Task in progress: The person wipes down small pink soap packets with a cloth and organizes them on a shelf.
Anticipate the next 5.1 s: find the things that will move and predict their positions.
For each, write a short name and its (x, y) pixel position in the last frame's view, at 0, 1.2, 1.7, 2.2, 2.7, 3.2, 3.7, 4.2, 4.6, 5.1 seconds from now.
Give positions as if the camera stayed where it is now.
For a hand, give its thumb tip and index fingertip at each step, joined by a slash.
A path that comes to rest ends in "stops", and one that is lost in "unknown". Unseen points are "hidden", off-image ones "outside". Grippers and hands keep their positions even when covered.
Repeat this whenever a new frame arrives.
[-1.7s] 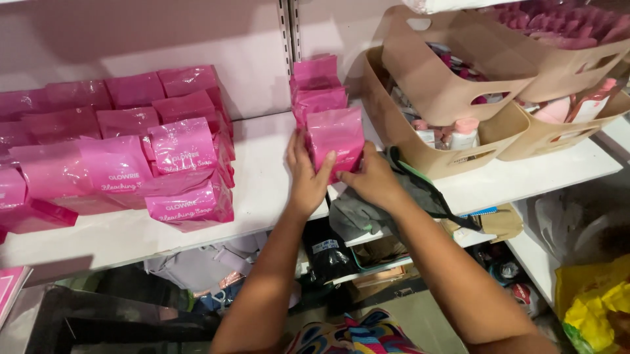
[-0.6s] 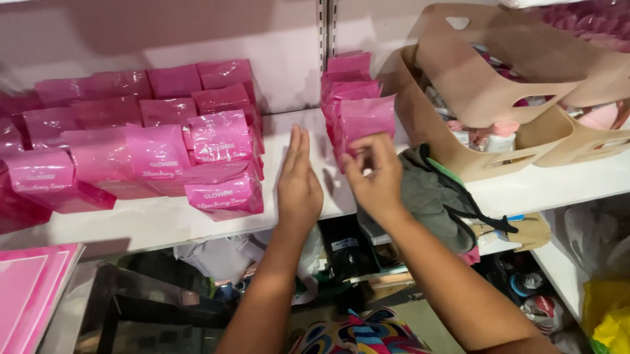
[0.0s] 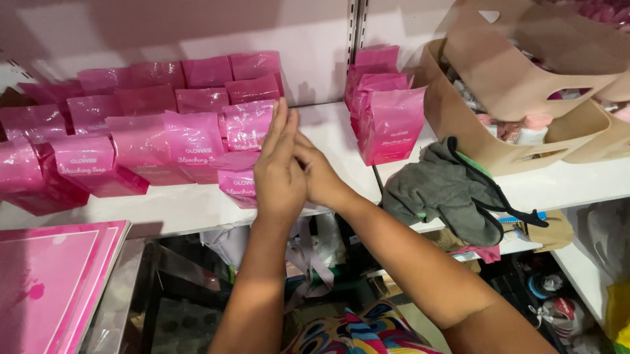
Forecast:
pink soap packet: (241, 183) (333, 161) (362, 132) (362, 154) (375, 155) (335, 147) (388, 158) (387, 157) (391, 164) (400, 157)
gray and green cloth: (448, 194) (417, 185) (411, 159) (416, 171) (418, 183) (454, 164) (451, 188) (485, 198) stops
left hand: (283, 156)/(293, 110) (339, 158)/(310, 145) (362, 160)/(360, 151) (316, 136)/(343, 131) (330, 130)/(352, 132) (311, 147)/(294, 132) (367, 151)/(351, 138) (386, 174)/(346, 131) (390, 193)/(359, 141) (393, 187)/(353, 129)
right hand: (275, 171)/(270, 144) (402, 200)/(407, 169) (371, 191)/(374, 145) (420, 159)/(411, 145) (426, 160)/(416, 149) (465, 150)/(450, 147) (419, 215)/(411, 167) (385, 190)/(398, 145) (400, 193)/(402, 169) (398, 187)/(403, 157)

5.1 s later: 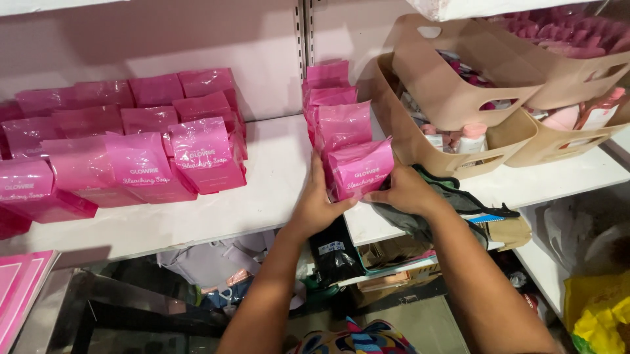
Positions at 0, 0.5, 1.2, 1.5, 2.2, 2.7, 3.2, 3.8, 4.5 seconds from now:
pink soap packet: (207, 155) (207, 155) (207, 155) (207, 155) (218, 149) (273, 168) (281, 172) (291, 142) (259, 213)
gray and green cloth: (448, 202) (448, 202) (448, 202) (448, 202) (448, 202) (448, 202) (414, 202) (299, 194) (292, 179)
left hand: (358, 199)/(317, 144) (346, 193)/(312, 146) (320, 186)/(291, 140) (255, 171)/(242, 140) (241, 175)/(235, 151) (283, 183)/(251, 157) (286, 175)/(261, 161) (277, 160)/(283, 155) (252, 159)/(275, 149)
right hand: (364, 199)/(367, 169) (358, 194)/(366, 160) (375, 177)/(385, 126) (299, 187)/(292, 146) (250, 153)/(250, 138) (318, 187)/(318, 162) (395, 236)/(394, 190) (287, 232)/(277, 193) (293, 141)/(292, 126)

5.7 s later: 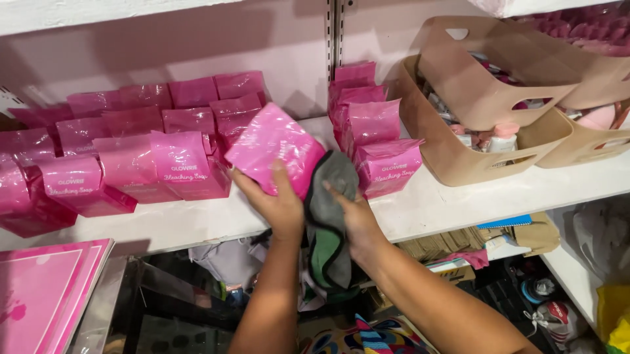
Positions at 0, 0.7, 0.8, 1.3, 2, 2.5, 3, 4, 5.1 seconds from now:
pink soap packet: (277, 150) (293, 168) (296, 168) (315, 162) (318, 152) (316, 138) (312, 107) (315, 95) (311, 89)
gray and green cloth: (330, 218) (336, 204) (364, 192) (449, 178) (446, 202) stops
left hand: (276, 164)/(238, 159) (263, 159)/(280, 146) (263, 156)/(283, 141) (291, 154)/(285, 145) (318, 159)/(284, 139) (314, 168)/(300, 163) (307, 152)/(300, 135) (321, 142)/(307, 127) (271, 151)/(262, 135)
right hand: (334, 188)/(325, 180) (344, 194)/(347, 178) (376, 197)/(384, 179) (460, 176)/(494, 168) (392, 208)/(390, 197) (323, 194)/(322, 172) (323, 164)/(317, 140) (307, 159)/(318, 129) (277, 131)/(280, 128)

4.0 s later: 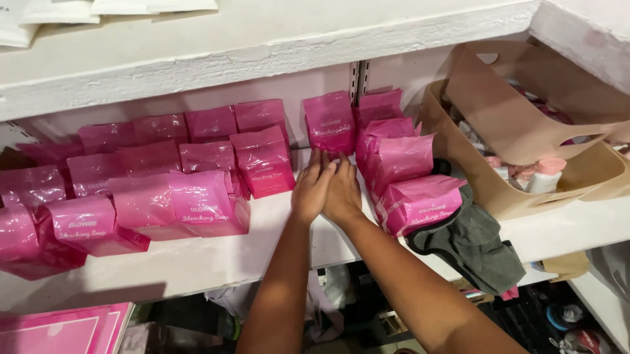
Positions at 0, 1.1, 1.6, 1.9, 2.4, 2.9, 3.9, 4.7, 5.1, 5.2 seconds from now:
pink soap packet: (264, 161) (262, 152) (332, 191) (350, 204) (351, 221) (355, 220) (347, 276) (336, 232) (325, 218) (322, 217)
gray and green cloth: (472, 241) (472, 241) (472, 241) (445, 226) (475, 225) (365, 211) (352, 174) (352, 239) (368, 241) (373, 238)
left hand: (331, 165)/(316, 148) (280, 177)/(270, 161) (324, 201)/(302, 166) (337, 202)/(320, 182) (304, 194)/(307, 177) (336, 206)/(329, 177) (306, 194)/(322, 197) (258, 180)/(290, 159) (278, 191)/(298, 175) (274, 189)/(293, 171)
right hand: (316, 182)/(327, 150) (284, 153)/(287, 150) (363, 217)/(372, 186) (460, 224)/(487, 184) (495, 230)/(512, 209) (373, 234)/(364, 195) (367, 160)/(376, 129) (343, 223)/(352, 178) (356, 211)/(360, 187) (362, 210)/(370, 184)

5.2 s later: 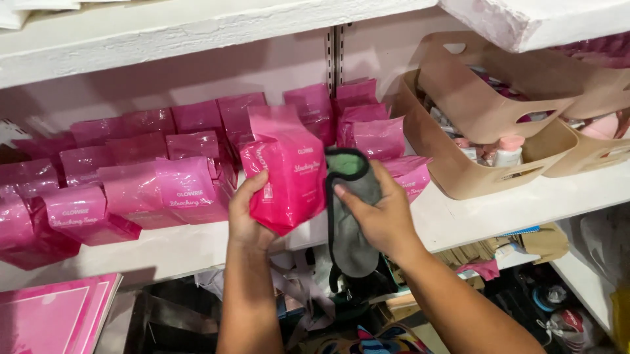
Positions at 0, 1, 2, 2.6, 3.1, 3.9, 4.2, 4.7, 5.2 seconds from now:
pink soap packet: (286, 171) (273, 167) (269, 173) (331, 182) (382, 191) (343, 185) (332, 199) (315, 172) (315, 141)
gray and green cloth: (352, 214) (314, 185) (303, 207) (464, 203) (430, 213) (440, 209) stops
left hand: (260, 173)/(278, 158) (274, 172)/(284, 162) (273, 172)/(306, 161) (294, 176)/(307, 163) (334, 197)/(329, 155) (321, 194)/(306, 163) (299, 209)/(312, 175) (288, 184)/(295, 179) (313, 167)/(300, 150)
right hand: (340, 188)/(346, 165) (316, 210)/(312, 172) (298, 246)/(294, 217) (438, 231)/(471, 203) (425, 205)/(439, 182) (362, 225)/(362, 195) (339, 221)/(354, 177) (325, 219)/(343, 181) (329, 193)/(345, 155)

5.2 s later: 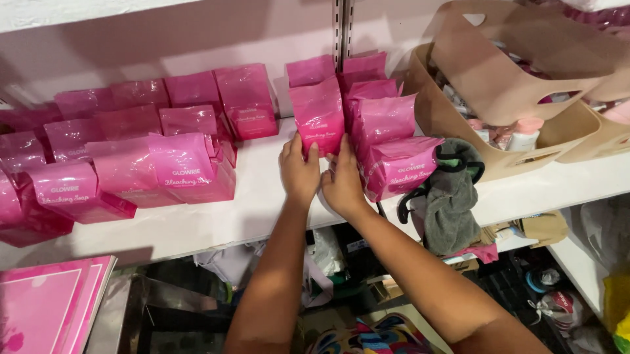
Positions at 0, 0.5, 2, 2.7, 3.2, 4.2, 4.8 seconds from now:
pink soap packet: (318, 118) (319, 114) (314, 102) stops
pink soap packet: (247, 101) (247, 101) (254, 106) (289, 145) (323, 152) (327, 159) (334, 182)
gray and green cloth: (450, 198) (450, 198) (450, 198) (450, 198) (450, 198) (476, 178) (402, 116)
left hand: (315, 145)/(301, 127) (316, 144)/(304, 128) (270, 148)/(237, 130) (291, 163)/(275, 163) (311, 155)/(280, 138) (300, 149)/(300, 140) (303, 158)/(312, 145)
right hand: (330, 173)/(348, 133) (330, 176)/(327, 143) (265, 158)/(281, 115) (299, 176)/(316, 159) (369, 186)/(372, 163) (468, 196)/(505, 177) (397, 129)/(436, 80)

